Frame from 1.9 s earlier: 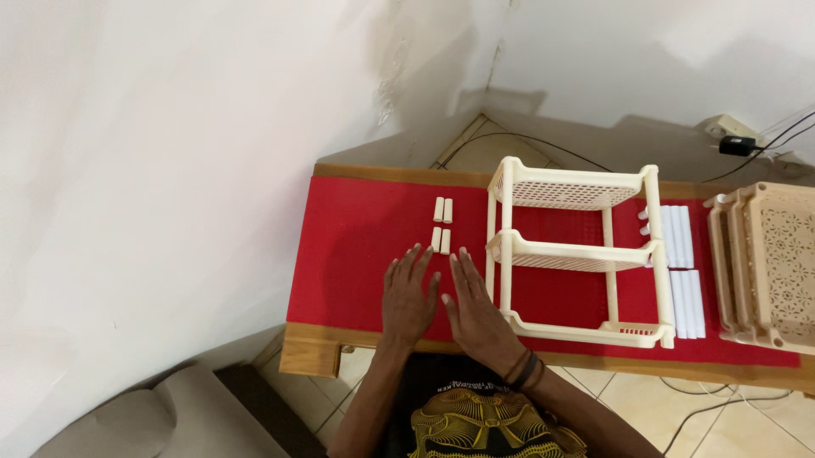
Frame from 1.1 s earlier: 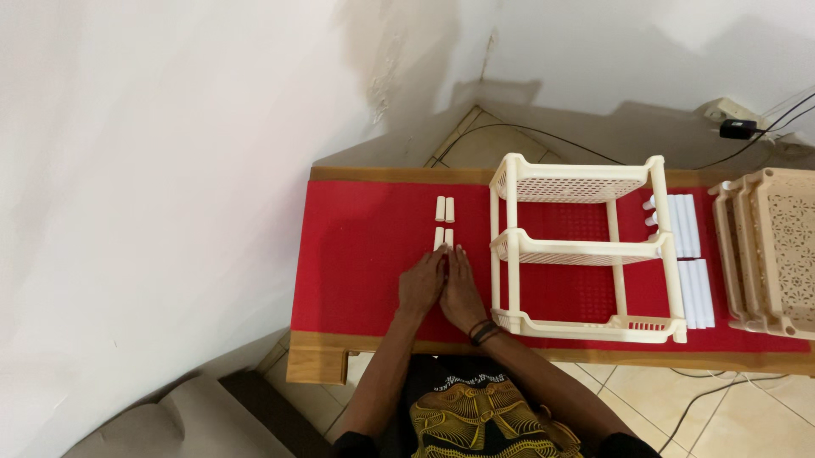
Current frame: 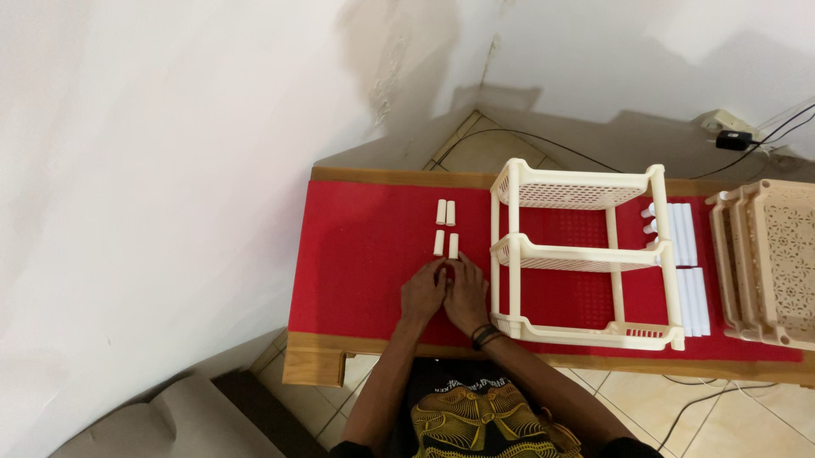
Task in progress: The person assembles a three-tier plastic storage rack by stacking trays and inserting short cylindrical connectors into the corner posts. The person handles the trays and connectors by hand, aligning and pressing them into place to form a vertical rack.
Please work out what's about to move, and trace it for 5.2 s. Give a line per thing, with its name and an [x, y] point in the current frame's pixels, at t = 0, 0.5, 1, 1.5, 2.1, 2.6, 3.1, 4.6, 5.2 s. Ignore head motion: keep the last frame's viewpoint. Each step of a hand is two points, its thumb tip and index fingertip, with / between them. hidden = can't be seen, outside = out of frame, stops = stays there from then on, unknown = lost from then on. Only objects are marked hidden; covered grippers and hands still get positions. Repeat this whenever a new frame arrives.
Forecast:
short cream cylindrical connector: [453, 246] [453, 246] [458, 242] [445, 241] [494, 248] [590, 243] [640, 263] [666, 299] [668, 308]
left hand: [444, 269]/[442, 260] [450, 255]/[443, 252] [463, 250]/[448, 255] [455, 248]/[439, 254] [496, 258]/[488, 258] [593, 255]/[579, 254] [647, 274]/[630, 267] [657, 281]/[656, 301] [676, 293]/[682, 292]
right hand: [446, 281]/[450, 260] [434, 295]/[454, 259] [435, 298]/[454, 261] [435, 305]/[449, 263] [496, 282]/[503, 257] [596, 276]/[597, 253] [649, 294]/[643, 273] [653, 309]/[658, 288] [660, 312]/[663, 294]

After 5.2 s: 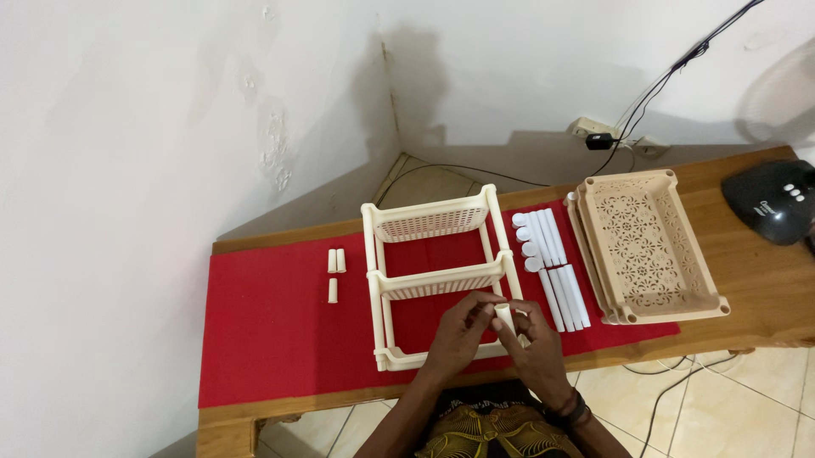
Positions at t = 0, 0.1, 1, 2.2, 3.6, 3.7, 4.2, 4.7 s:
cream three-tier plastic rack: [441, 279] [441, 279] [441, 279] [439, 246] [435, 234] stops
short cream cylindrical connector: [504, 318] [504, 319] [519, 296] [522, 250] [532, 260] [535, 270] [541, 313] [524, 312]
left hand: [492, 306]/[503, 303] [491, 305]/[499, 300] [381, 282]/[364, 259] [374, 274]/[366, 253] [444, 273]/[437, 250] [474, 276]/[468, 253] [503, 254]/[489, 252] [517, 256]/[509, 262]
right hand: [496, 323]/[505, 305] [496, 324]/[505, 305] [520, 303]/[513, 285] [528, 241]/[516, 236] [535, 254]/[525, 244] [538, 263]/[530, 251] [542, 303]/[538, 290] [525, 303]/[522, 301]

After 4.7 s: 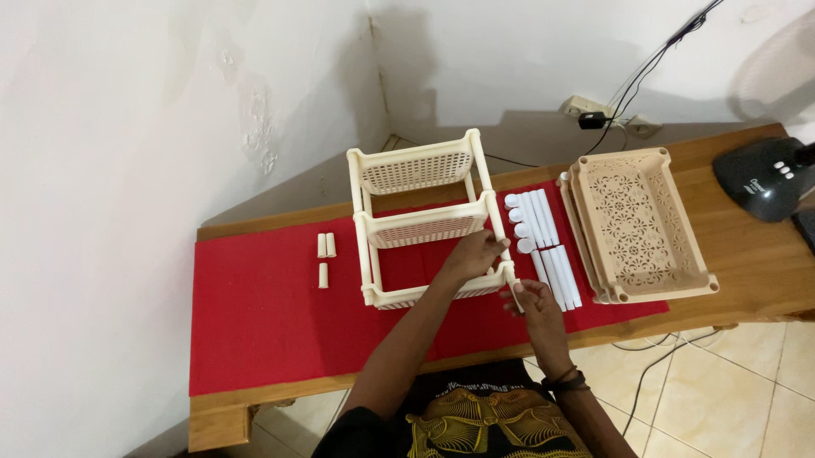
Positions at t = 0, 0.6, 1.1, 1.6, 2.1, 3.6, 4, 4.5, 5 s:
short cream cylindrical connector: [517, 296] [514, 286] [509, 281] [513, 280] [513, 283] [523, 283] [520, 282] [512, 274] [514, 278]
right hand: [519, 287]/[515, 286] [517, 275]/[509, 276] [518, 268]/[508, 277] [529, 260]/[504, 272] [517, 274]/[510, 285] [520, 285]/[532, 285] [516, 278]/[520, 279] [519, 271]/[514, 274] [522, 268]/[510, 276]

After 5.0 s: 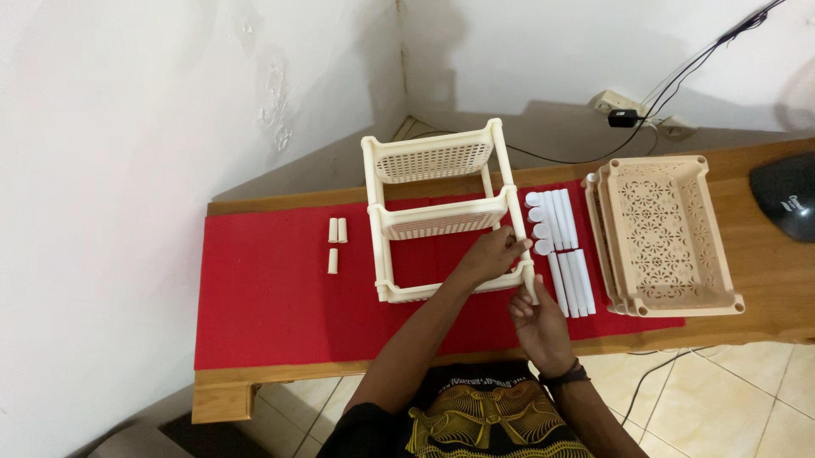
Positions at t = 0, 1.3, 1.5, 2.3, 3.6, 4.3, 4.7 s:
left hand: [531, 242]/[520, 248] [530, 241]/[519, 244] [532, 241]/[521, 245] [529, 245]/[509, 236] [375, 294]/[356, 266] [324, 290]/[317, 279] [331, 274]/[318, 268]
right hand: [539, 277]/[526, 284] [541, 278]/[526, 290] [540, 279]/[531, 292] [540, 278]/[526, 286] [385, 300]/[384, 265] [334, 302]/[324, 273] [345, 301]/[333, 268]

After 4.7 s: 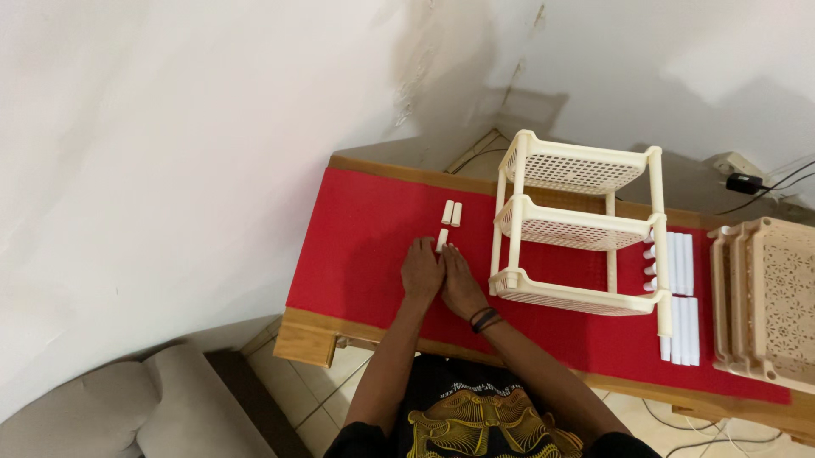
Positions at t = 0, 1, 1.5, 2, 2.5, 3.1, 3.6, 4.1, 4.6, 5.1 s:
short cream cylindrical connector: [441, 240] [432, 239] [499, 243] [604, 260] [632, 277] [615, 267] [618, 260] [627, 261] [610, 261] [628, 273]
left hand: [444, 250]/[430, 241] [443, 249]/[425, 244] [512, 257]/[487, 243] [617, 279]/[590, 258] [636, 293]/[621, 276] [625, 268]/[623, 256] [617, 256]/[633, 257] [618, 270]/[605, 252] [618, 262]/[606, 242] [650, 290]/[629, 253]
right hand: [448, 280]/[445, 245] [447, 279]/[439, 243] [515, 286]/[509, 250] [616, 299]/[616, 267] [658, 272]/[636, 259] [636, 262]/[610, 251] [635, 251]/[608, 236] [658, 249]/[636, 239] [634, 270]/[612, 260] [634, 264]/[614, 253]

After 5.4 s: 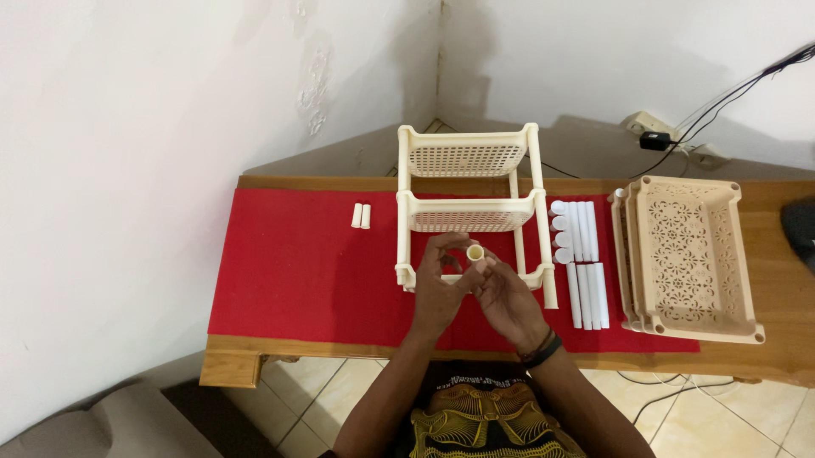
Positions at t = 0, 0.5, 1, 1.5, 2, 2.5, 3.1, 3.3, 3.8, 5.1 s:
short cream cylindrical connector: [476, 254] [480, 265] [479, 265] [472, 275] [464, 291] [453, 302] [408, 306] [401, 305] [406, 297] [404, 296]
left hand: [484, 265]/[466, 237] [481, 246]/[472, 235] [481, 246]/[475, 240] [480, 260]/[473, 255] [467, 276]/[469, 286] [451, 289]/[463, 304] [401, 293]/[422, 305] [395, 292]/[416, 304] [400, 284]/[419, 296] [406, 282]/[412, 294]
right hand: [493, 260]/[478, 251] [492, 272]/[478, 267] [494, 272]/[482, 278] [485, 279]/[464, 284] [475, 293]/[457, 295] [465, 306]/[451, 310] [451, 283]/[443, 281] [442, 272]/[434, 269] [411, 253]/[402, 246] [411, 267]/[399, 261]

